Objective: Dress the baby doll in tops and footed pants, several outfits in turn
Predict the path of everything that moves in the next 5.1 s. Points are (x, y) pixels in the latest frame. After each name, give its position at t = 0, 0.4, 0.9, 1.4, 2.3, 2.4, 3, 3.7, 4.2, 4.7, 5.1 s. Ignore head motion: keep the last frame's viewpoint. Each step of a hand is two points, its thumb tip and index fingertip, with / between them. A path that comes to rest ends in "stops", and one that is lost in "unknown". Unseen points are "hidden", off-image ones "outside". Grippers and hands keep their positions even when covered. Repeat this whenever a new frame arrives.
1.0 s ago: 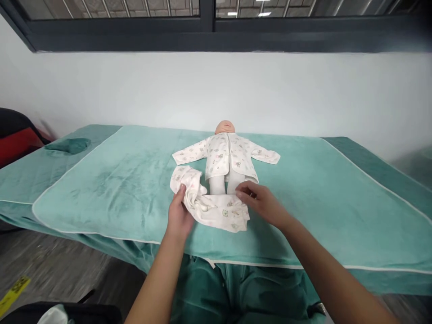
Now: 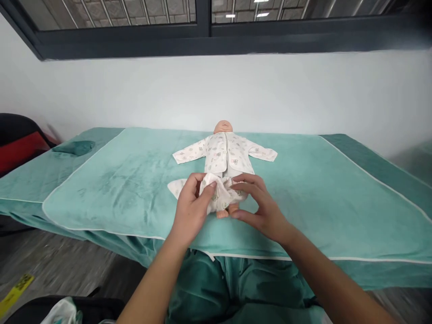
white patterned baby pants: (217, 193) (219, 189) (208, 174) (214, 185) (217, 203) (219, 199) (215, 202) (226, 209) (229, 237) (232, 231) (235, 225)
left hand: (215, 182)/(214, 183) (201, 160)/(196, 163) (214, 129)/(201, 135) (214, 136)/(201, 137) (227, 156)/(217, 149) (222, 152)/(214, 149) (225, 155)/(221, 162) (234, 202)/(236, 181) (238, 212)/(238, 202) (235, 212)/(240, 205) (247, 202)/(245, 197)
right hand: (232, 210)/(231, 191) (251, 196)/(265, 194) (225, 159)/(230, 161) (244, 170)/(229, 160) (234, 175)/(228, 164) (226, 167)/(231, 164) (226, 174)/(216, 171) (236, 163)/(223, 161) (242, 233)/(225, 218) (246, 220)/(241, 215) (251, 206)/(242, 198)

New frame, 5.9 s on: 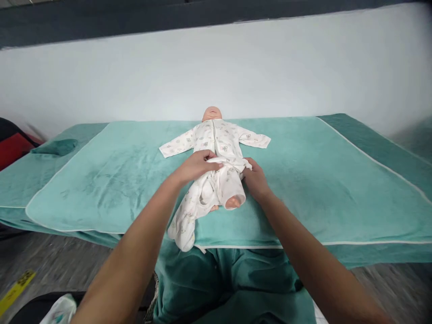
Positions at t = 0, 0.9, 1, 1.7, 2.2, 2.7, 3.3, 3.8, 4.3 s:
white patterned baby pants: (213, 191) (209, 184) (208, 184) (206, 188) (211, 195) (217, 219) (207, 204) (206, 192) (210, 191)
left hand: (224, 164)/(217, 164) (210, 162)/(212, 160) (206, 156)/(209, 154) (200, 156)/(208, 157) (203, 168)/(208, 166) (198, 212)/(202, 206) (191, 184)/(195, 186) (193, 167)/(191, 174) (190, 169)/(192, 170)
right hand: (240, 167)/(235, 163) (215, 154)/(211, 154) (211, 158)/(206, 158) (208, 182)/(201, 173) (208, 186)/(202, 177) (212, 196)/(214, 192) (202, 187)/(210, 188) (208, 176)/(209, 176) (210, 170)/(212, 171)

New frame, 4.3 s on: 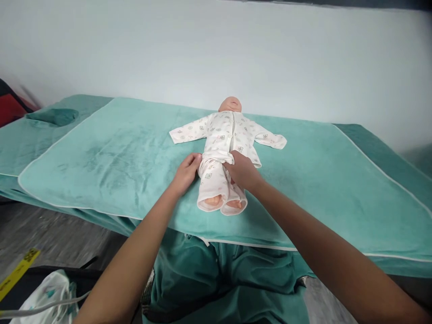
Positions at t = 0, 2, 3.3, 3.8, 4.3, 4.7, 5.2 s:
white patterned baby pants: (219, 184) (222, 184) (227, 169) (227, 169) (226, 175) stops
white patterned baby top: (230, 134) (256, 143) (196, 121) stops
baby doll: (227, 148) (227, 148) (227, 148) (227, 145) (227, 141) (227, 138) (228, 138)
left hand: (204, 158)/(205, 160) (188, 152)/(187, 150) (209, 131)/(208, 129) (215, 119)/(208, 119) unknown
right hand: (224, 162)/(226, 163) (284, 155)/(286, 156) (248, 127)/(252, 132) (240, 115)/(243, 117) (244, 127)/(249, 134) (246, 136)/(245, 136) (244, 129)/(251, 129)

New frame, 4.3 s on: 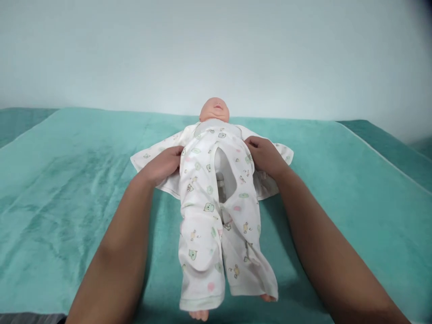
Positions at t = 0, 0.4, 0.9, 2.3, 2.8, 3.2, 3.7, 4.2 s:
white patterned baby pants: (221, 212) (221, 213) (224, 216) (226, 223) (223, 217) (223, 219) (225, 213) (224, 213)
right hand: (240, 144)/(248, 153) (245, 162)/(244, 159) (242, 152)/(250, 148) (239, 154)/(247, 150) (245, 155)/(245, 152) (245, 149)/(245, 149) (236, 138)/(242, 141) (230, 128)/(234, 132)

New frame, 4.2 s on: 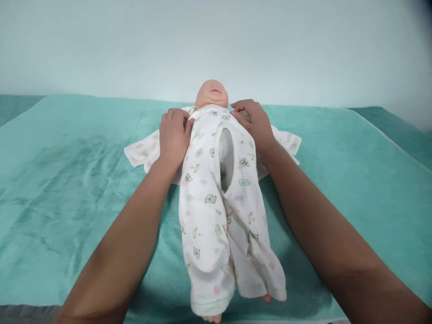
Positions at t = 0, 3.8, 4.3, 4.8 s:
white patterned baby pants: (225, 205) (227, 272) stops
right hand: (232, 113)/(237, 118) (253, 185)/(244, 175) (255, 182)/(247, 173) (251, 196)/(241, 200)

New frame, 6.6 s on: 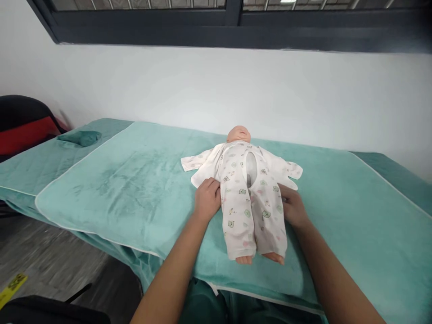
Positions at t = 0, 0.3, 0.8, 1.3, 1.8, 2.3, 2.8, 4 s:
white patterned baby top: (275, 168) (273, 167) (277, 171) (275, 168) (254, 169) (252, 169) (245, 172) (257, 167)
left hand: (217, 188)/(221, 193) (211, 186)/(217, 183) (205, 183)/(205, 175) (207, 181)/(207, 175) (205, 177)/(205, 173) (205, 177)/(206, 174) (206, 179)/(209, 175) (209, 178)/(210, 173)
right hand: (269, 196)/(266, 197) (278, 186)/(279, 176) (285, 180)/(293, 178) (287, 165)/(290, 165) (236, 145)/(233, 145) (219, 150)/(225, 146) (224, 145)/(225, 144) (278, 255)/(274, 243)

